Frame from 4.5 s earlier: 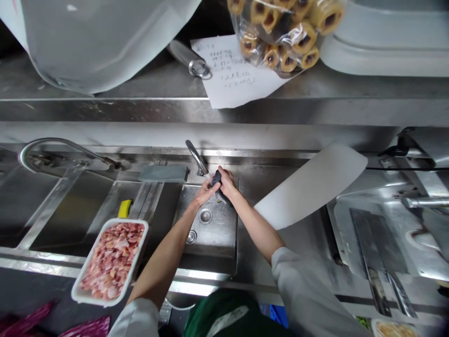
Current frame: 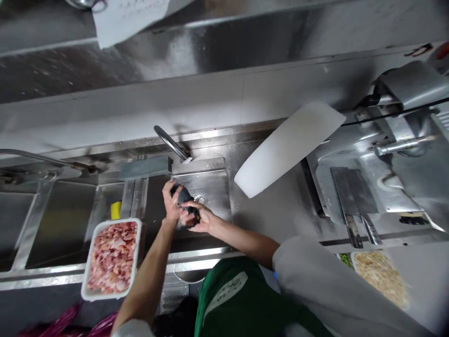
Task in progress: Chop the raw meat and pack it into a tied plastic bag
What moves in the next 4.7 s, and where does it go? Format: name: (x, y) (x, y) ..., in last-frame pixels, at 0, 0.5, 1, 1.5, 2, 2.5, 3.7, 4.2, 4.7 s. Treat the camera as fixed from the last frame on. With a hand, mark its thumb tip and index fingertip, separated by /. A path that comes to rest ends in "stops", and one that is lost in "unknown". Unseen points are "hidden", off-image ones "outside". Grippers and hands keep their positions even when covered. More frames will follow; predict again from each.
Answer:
dark grey and yellow cloth: (186, 201) (193, 206) (198, 215) (196, 212) (200, 205) (226, 233) (269, 271) (272, 230) (263, 232)
left hand: (186, 196)/(183, 189) (189, 215)/(192, 209) (206, 217)/(202, 217) (203, 215)/(200, 211) (205, 201)/(203, 209) (218, 228)/(217, 224) (243, 249)/(243, 246) (252, 261)/(253, 259) unknown
right hand: (178, 206)/(185, 209) (198, 210)/(197, 206) (199, 207)/(196, 203) (194, 201)/(194, 198) (197, 194)/(199, 194) unknown

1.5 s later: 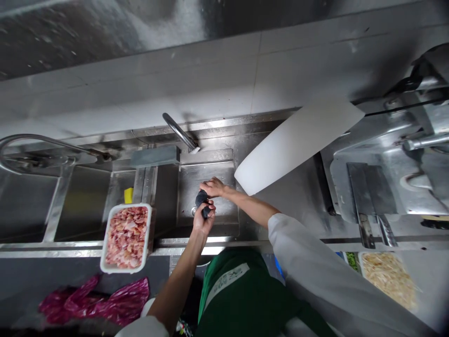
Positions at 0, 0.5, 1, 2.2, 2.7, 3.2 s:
dark grey and yellow cloth: (203, 201) (207, 195) (231, 223) (274, 263) (278, 224) (268, 225)
left hand: (209, 205)/(206, 201) (212, 192)/(210, 199) (224, 218)/(223, 214) (248, 240)/(249, 237) (257, 252)/(257, 250) unknown

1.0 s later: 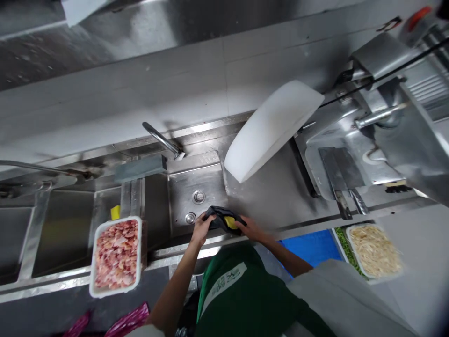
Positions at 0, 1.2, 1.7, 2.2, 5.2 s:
dark grey and yellow cloth: (224, 219) (265, 245) (267, 211) (260, 217) hidden
round white cutting board: (272, 130) (272, 130) (272, 130) (272, 130) (271, 192)
left hand: (216, 215)/(215, 212) (239, 229)/(240, 227) (251, 241)/(251, 239) unknown

